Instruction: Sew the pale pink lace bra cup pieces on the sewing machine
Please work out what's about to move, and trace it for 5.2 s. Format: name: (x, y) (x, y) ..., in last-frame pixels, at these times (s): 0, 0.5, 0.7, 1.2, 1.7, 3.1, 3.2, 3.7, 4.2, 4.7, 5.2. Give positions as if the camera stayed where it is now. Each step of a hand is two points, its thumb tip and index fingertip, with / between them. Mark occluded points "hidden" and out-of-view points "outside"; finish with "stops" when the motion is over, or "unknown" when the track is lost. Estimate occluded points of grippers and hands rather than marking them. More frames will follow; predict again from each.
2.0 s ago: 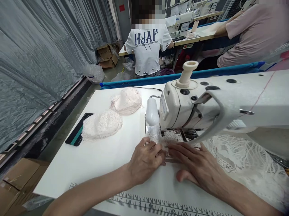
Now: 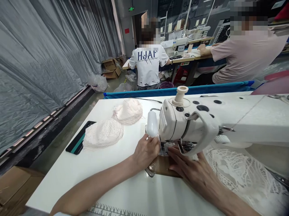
pale pink lace bra cup: (166, 147) (141, 166) (140, 170) (140, 180) (141, 179) (141, 154) (141, 153) (142, 144) (140, 140) (139, 139) (139, 133)
left hand: (155, 141)/(156, 146) (134, 190)/(140, 193) (138, 196)/(145, 196) (153, 157)/(155, 151) (152, 156)/(155, 148) (155, 151)/(156, 153) (155, 150)/(155, 152) (157, 143)/(154, 148) (160, 156)/(163, 159) (158, 154)/(162, 157) (153, 150)/(157, 146)
right hand: (172, 161)/(169, 153) (174, 175)/(163, 174) (174, 184)/(163, 181) (175, 177)/(166, 175) (175, 174)/(168, 173) (170, 170)/(165, 165) (169, 169)/(164, 163) (168, 167)/(165, 160) (172, 171)/(167, 168) (171, 170)/(166, 163) (172, 168)/(166, 159)

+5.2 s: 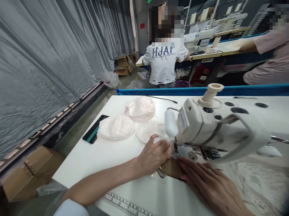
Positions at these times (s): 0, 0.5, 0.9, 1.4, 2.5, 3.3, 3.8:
pale pink lace bra cup: (151, 132) (153, 158) outside outside (215, 207) (200, 201) (198, 199)
left hand: (166, 151)/(170, 148) (152, 180)/(150, 177) outside unknown
right hand: (187, 173)/(180, 163) (163, 173)/(157, 178) outside unknown

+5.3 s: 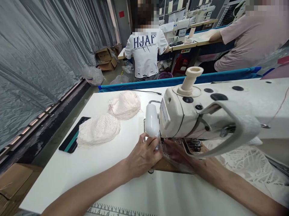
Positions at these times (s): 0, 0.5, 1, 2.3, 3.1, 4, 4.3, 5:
pale pink lace bra cup: (174, 153) (173, 149) (172, 151) (174, 154) (171, 148) (173, 146) (174, 144) outside
left hand: (155, 148)/(163, 149) (158, 151)/(162, 154) (159, 154)/(163, 155) (161, 157)/(166, 156) (160, 150)/(166, 147) (157, 150)/(164, 147) (153, 147)/(160, 144) outside/(178, 213)
right hand: (176, 153)/(175, 154) (181, 161)/(168, 157) (180, 168)/(170, 168) (182, 177)/(176, 167) (179, 160)/(173, 152) (177, 176)/(173, 166) (175, 175)/(172, 157) outside

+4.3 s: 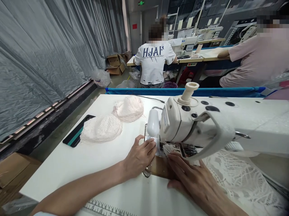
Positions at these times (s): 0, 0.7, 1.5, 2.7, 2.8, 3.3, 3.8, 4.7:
pale pink lace bra cup: (172, 150) outside outside outside outside outside outside outside
left hand: (151, 150)/(158, 148) outside/(169, 215) unknown
right hand: (170, 179)/(169, 162) outside unknown

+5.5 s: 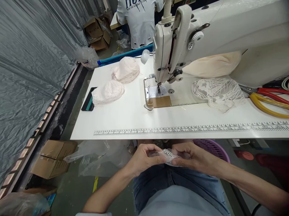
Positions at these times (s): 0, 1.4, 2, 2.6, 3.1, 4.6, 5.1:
pale pink lace bra cup: (168, 157) (169, 166) (170, 164) (160, 159) (148, 114) (148, 98) (151, 94)
left hand: (170, 160)/(166, 157) (171, 163)/(169, 160) (170, 165)/(168, 162) (159, 154)/(159, 156) (155, 97)/(154, 99) (154, 93)/(157, 93) (155, 96)/(160, 97)
right hand: (171, 162)/(179, 164) (169, 158)/(171, 165) (168, 156)/(172, 160) (162, 157)/(166, 160) (171, 100)/(172, 105) (172, 98)/(159, 97) (173, 101)/(163, 102)

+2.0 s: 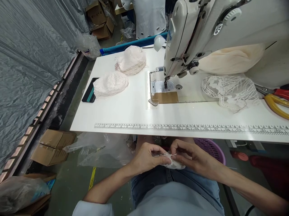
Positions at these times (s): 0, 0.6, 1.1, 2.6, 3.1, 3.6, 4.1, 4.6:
pale pink lace bra cup: (173, 161) (165, 157) (153, 110) (154, 92) (157, 88) (157, 86) (156, 84) (150, 98)
left hand: (173, 162)/(171, 159) (164, 151)/(163, 153) (162, 92)/(160, 94) (161, 88)/(164, 87) (162, 91)/(167, 92) (163, 91)/(170, 87) (162, 87)/(168, 86) (158, 85)/(157, 86)
right hand: (172, 154)/(175, 157) (167, 154)/(169, 157) (179, 95)/(179, 102) (181, 93)/(166, 92) (180, 97)/(169, 97) (176, 96)/(168, 97) (174, 96)/(167, 92) (172, 94)/(171, 87)

